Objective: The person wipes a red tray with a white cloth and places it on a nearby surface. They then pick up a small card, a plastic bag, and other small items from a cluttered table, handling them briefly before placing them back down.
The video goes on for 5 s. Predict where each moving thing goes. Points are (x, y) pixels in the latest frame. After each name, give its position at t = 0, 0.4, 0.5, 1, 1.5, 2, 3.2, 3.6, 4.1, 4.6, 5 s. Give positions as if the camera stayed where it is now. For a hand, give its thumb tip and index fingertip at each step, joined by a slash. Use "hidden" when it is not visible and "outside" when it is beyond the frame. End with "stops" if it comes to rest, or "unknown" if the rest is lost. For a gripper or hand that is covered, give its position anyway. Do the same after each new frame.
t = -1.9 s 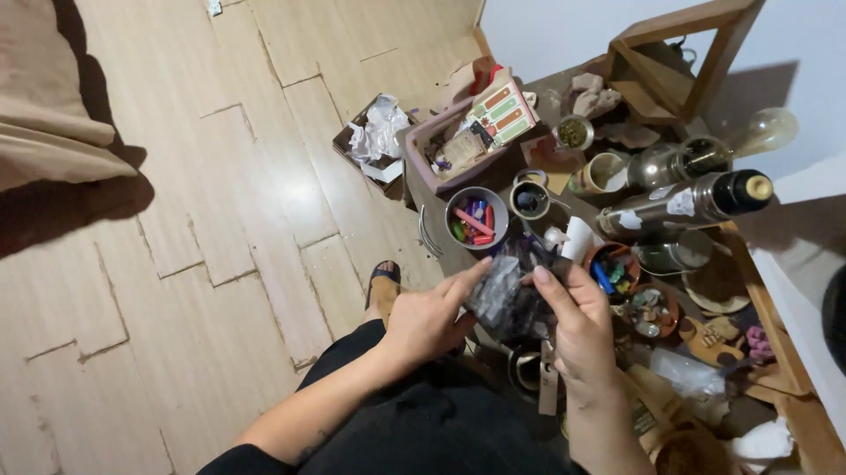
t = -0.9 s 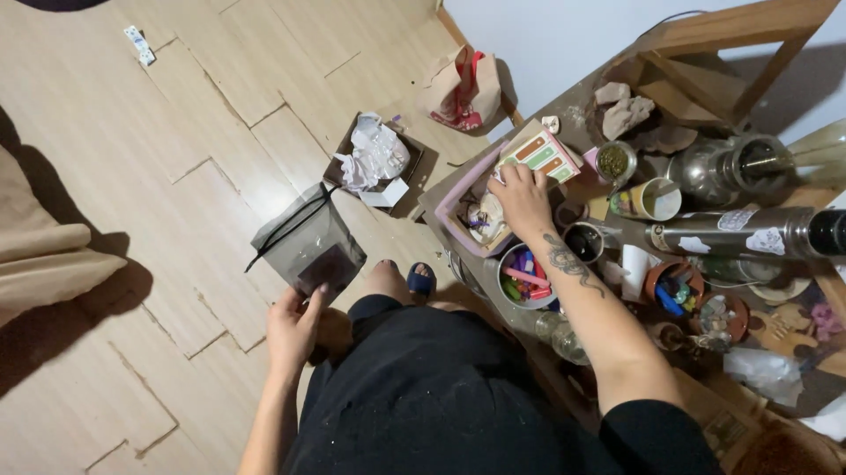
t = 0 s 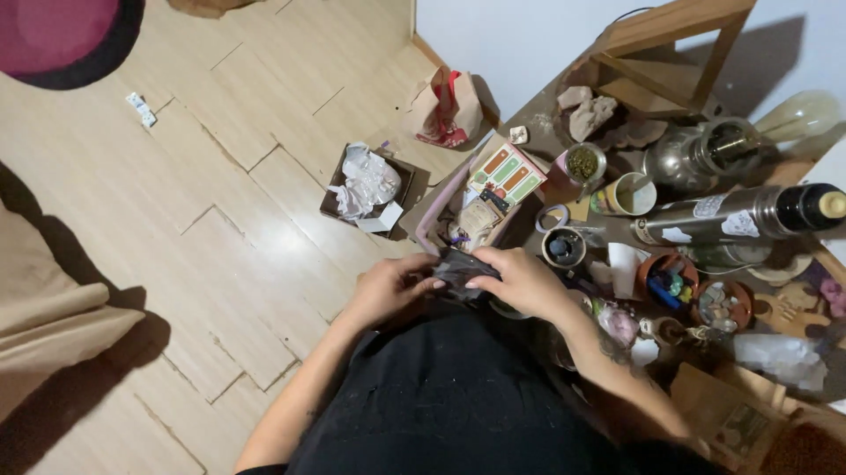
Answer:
black mesh pouch with cards: (459, 273) (557, 209) (555, 201) (520, 169) (578, 133) (489, 175) hidden hidden hidden hidden hidden
card with green and orange stripes: (508, 174) (518, 168) (517, 167) (510, 177) (504, 186) (488, 204) (499, 188) stops
brown leather pouch: (379, 228) (411, 160) (417, 157) (410, 183) (437, 194) hidden (397, 188) (453, 289) outside hidden hidden
left hand: (441, 278)/(439, 260) (482, 196)/(498, 154) (485, 194)/(497, 168) (466, 201)/(482, 186) (485, 179)/(483, 151) (470, 186)/(481, 177) (434, 145)/(423, 144) (479, 246)/(470, 248) outside outside outside
right hand: (473, 284)/(469, 259) (562, 216)/(576, 206) (557, 208)/(575, 198) (528, 180)/(546, 165) (585, 145)/(608, 135) (503, 190)/(497, 173) (754, 363)/(721, 359) (842, 397)/(807, 387) (696, 371)/(726, 352) (677, 359)/(709, 350) (623, 350)/(625, 322)

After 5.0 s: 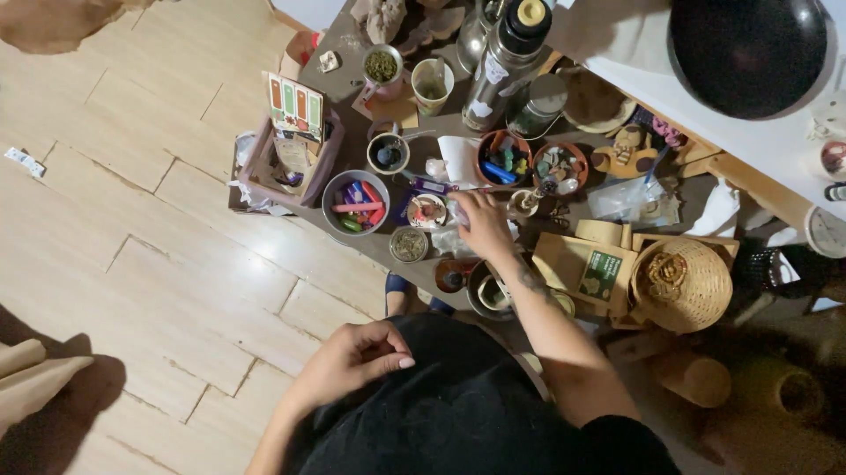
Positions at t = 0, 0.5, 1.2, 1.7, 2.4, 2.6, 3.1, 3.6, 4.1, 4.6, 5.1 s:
brown leather pouch: hidden hidden hidden hidden (379, 360) (403, 360) (342, 335) (371, 351) (446, 298) (460, 276) (516, 326)
sheer white drawstring bag: hidden hidden hidden hidden hidden hidden (632, 17) (677, 74) (564, 181) (410, 208) (452, 197)
small pink plastic bag: (459, 211) (476, 225) (476, 219) (483, 226) (496, 226) stops
left hand: (412, 361)/(405, 361) (388, 364)/(383, 365) (374, 364)/(369, 366) (385, 361)/(381, 363) (402, 324)/(396, 311) (426, 326)/(418, 314) (379, 329)/(366, 327) (411, 301)/(418, 287) (495, 223)/(493, 206) (398, 200)/(402, 200) (398, 224)/(392, 236)
right hand: (462, 226)/(453, 197) (477, 220)/(478, 222) (472, 216)/(483, 206) (488, 211)/(489, 200) (502, 259)/(505, 267) (531, 213)/(531, 201) (595, 47)/(612, 10) (741, 107)/(811, 40) (607, 204)/(635, 172) (436, 287)/(474, 236) (524, 277)/(507, 293)

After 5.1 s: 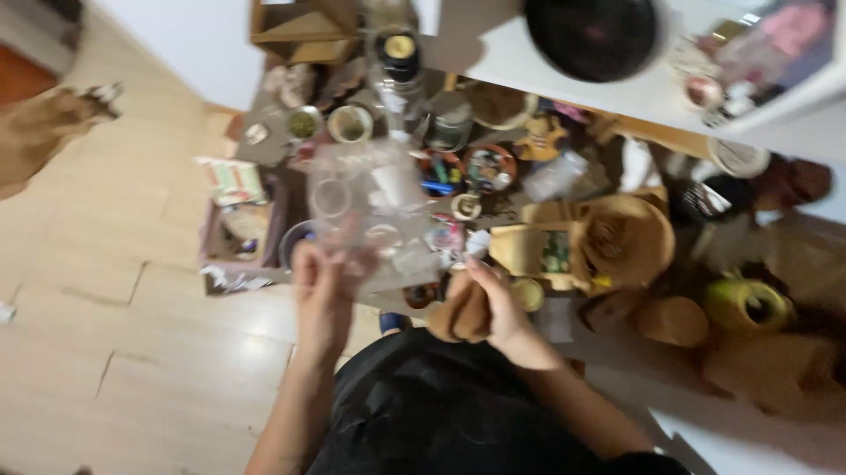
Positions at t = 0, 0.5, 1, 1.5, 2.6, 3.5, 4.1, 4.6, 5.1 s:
brown leather pouch: (460, 310) (487, 259) (440, 273) (448, 285) (486, 251) (502, 257) stops
sheer white drawstring bag: (370, 215) (409, 255) (385, 244) (369, 268) (402, 229) (420, 286) (438, 410) outside outside
left hand: (329, 252)/(327, 264) (378, 288)/(372, 237) (347, 229)/(348, 214) (297, 254)/(317, 212) (372, 222)/(359, 203) (416, 291)/(410, 290) (413, 352)/(427, 336) (406, 464)/(403, 449) outside/(390, 431)
right hand: (460, 266)/(452, 286) (467, 222)/(453, 215) (435, 226)/(435, 227) (442, 218)/(430, 243) (478, 224)/(480, 208) (434, 285)/(429, 276) (459, 378)/(463, 365) (440, 429)/(443, 422) (451, 448)/(451, 434)

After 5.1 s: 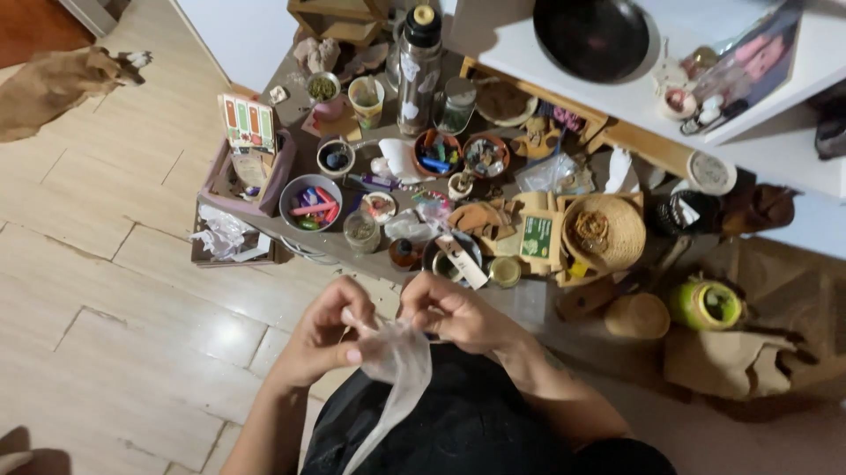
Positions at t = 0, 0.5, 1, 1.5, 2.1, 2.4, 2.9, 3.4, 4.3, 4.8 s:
sheer white drawstring bag: (399, 369) (453, 321) (354, 309) (325, 286) (340, 243) (375, 204) (428, 196) (414, 205) (399, 199) (389, 229)
small white plastic packets: (410, 227) (410, 227) (410, 227) (410, 227) (423, 164) (440, 217) (448, 237) (447, 234) (420, 219) (458, 203)
left hand: (357, 348)/(359, 314) (445, 355)/(437, 353) (333, 337)/(340, 324) (311, 305)/(315, 290) (327, 269)/(332, 240) (388, 219)/(397, 207) (434, 220)/(426, 216) (426, 226)/(424, 219) (411, 230)/(409, 217) (383, 218)/(381, 206)
right hand: (413, 326)/(414, 321) (472, 351)/(464, 345) (427, 228)/(405, 213) (423, 234)/(401, 212) (427, 190)/(438, 151) (455, 241)/(451, 207) (461, 244)/(461, 215) (442, 241)/(447, 207) (422, 233)/(425, 196) (467, 199)/(452, 198)

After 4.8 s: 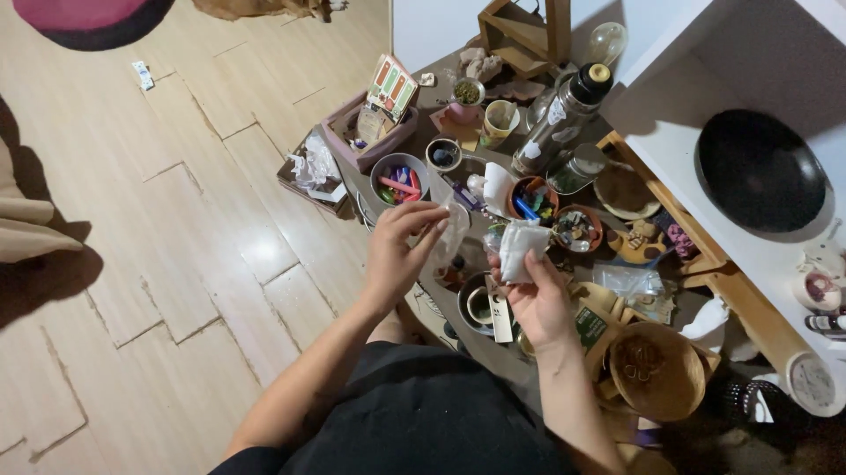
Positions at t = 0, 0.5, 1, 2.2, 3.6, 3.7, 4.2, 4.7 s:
sheer white drawstring bag: (447, 235) (451, 206) (459, 236) (449, 187) (423, 205) (428, 209) (449, 260) (447, 270)
small white plastic packets: (522, 251) (481, 274) (486, 275) (488, 236) (461, 225) (460, 225) (449, 265) (453, 276)
left hand: (448, 221)/(452, 210) (459, 256)/(486, 217) (456, 233)/(454, 228) (474, 263)/(470, 253) (475, 258)/(474, 256) (478, 262)/(476, 259) (441, 229)/(437, 229) (447, 269)/(459, 208)
right hand: (533, 252)/(520, 244) (479, 283)/(485, 251) (461, 289)/(485, 260) (493, 256)/(505, 232) (478, 261)/(500, 247) (479, 260)/(500, 248) (483, 276)/(476, 250) (470, 251)/(475, 247)

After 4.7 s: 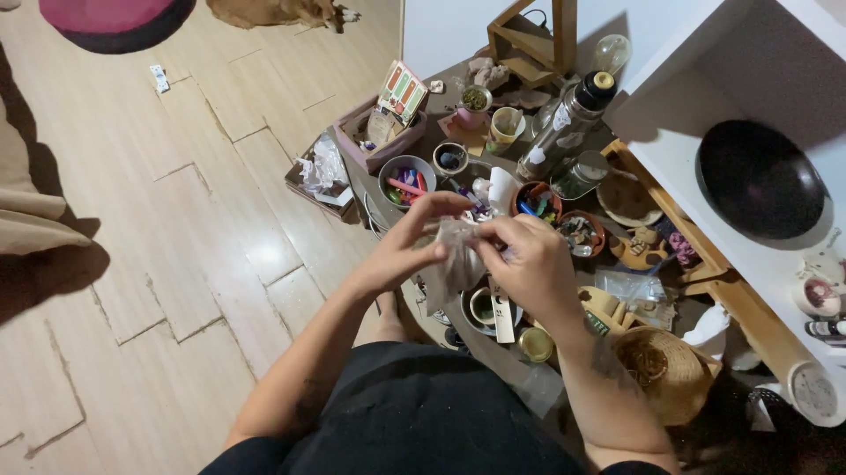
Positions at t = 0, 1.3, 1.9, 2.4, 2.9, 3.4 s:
sheer white drawstring bag: (453, 261) (473, 222) (440, 230) (442, 238) (516, 225) (494, 228)
small white plastic packets: (459, 267) (474, 244) (430, 242) (450, 247) (477, 240) (491, 236)
left hand: (453, 257)/(466, 202) (465, 218)/(447, 182) (376, 189)/(412, 187) (438, 240)/(435, 202) (519, 217)/(511, 212) (462, 228)/(469, 217)
right hand: (475, 245)/(480, 240) (510, 222)/(516, 193) (547, 216)/(544, 228) (573, 219)/(574, 231) (522, 227)/(541, 194) (502, 224)/(507, 215)

